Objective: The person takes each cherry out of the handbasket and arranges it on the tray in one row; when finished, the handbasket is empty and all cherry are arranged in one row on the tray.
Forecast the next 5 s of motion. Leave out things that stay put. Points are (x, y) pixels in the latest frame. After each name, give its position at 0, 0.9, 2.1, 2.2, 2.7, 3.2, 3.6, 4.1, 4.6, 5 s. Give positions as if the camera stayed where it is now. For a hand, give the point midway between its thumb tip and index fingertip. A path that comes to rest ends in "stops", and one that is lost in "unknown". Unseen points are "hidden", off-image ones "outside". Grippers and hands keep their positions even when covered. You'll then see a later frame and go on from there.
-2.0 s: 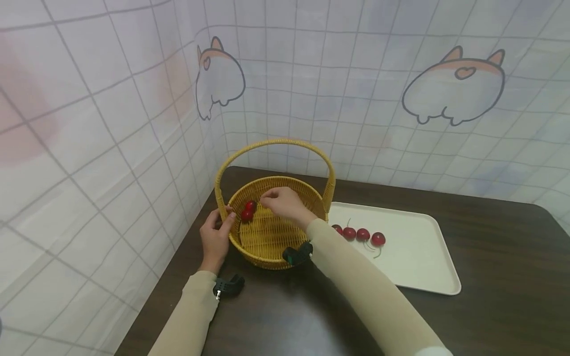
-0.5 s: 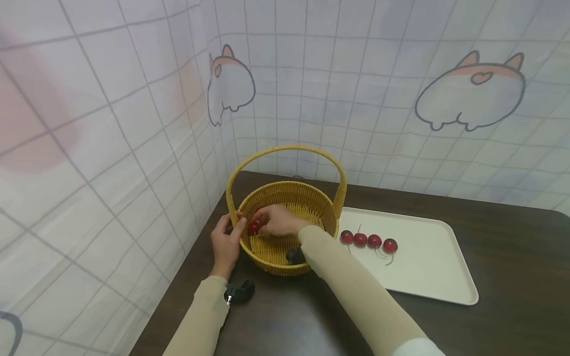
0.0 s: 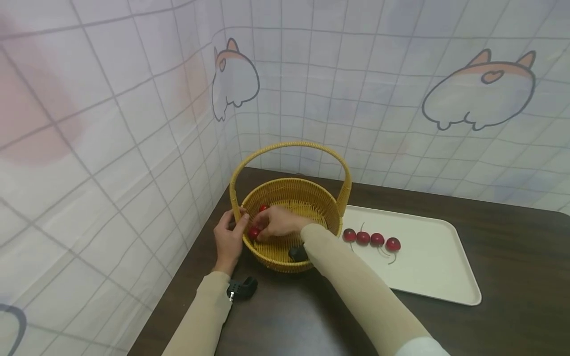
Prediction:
red cherry: (254, 232) (268, 217) (367, 231) (370, 231) (396, 226) (414, 233) (415, 238) (410, 242) stops
right hand: (256, 232) (267, 218) (359, 229) (364, 229) (390, 222) (406, 229) (407, 234) (402, 240) (401, 239) (405, 236)

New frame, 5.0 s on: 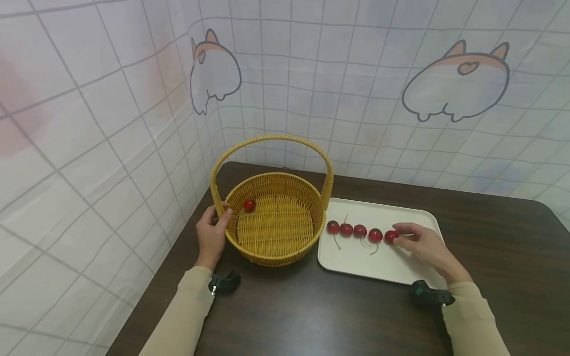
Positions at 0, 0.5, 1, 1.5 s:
right hand: (388, 230) (380, 215) (323, 212) (283, 199)

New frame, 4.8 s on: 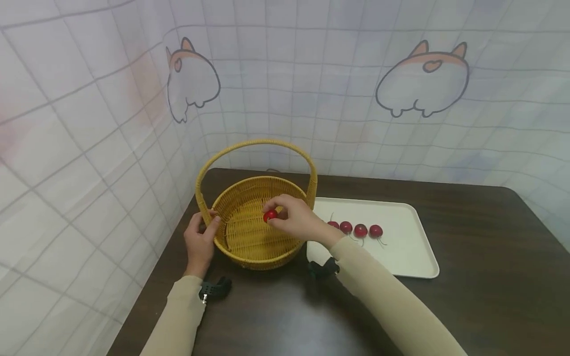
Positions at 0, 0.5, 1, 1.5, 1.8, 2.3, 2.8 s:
red cherry: (271, 216) (317, 215) (358, 229) (389, 226) stops
right hand: (267, 217) (312, 216) (353, 226) (383, 225) stops

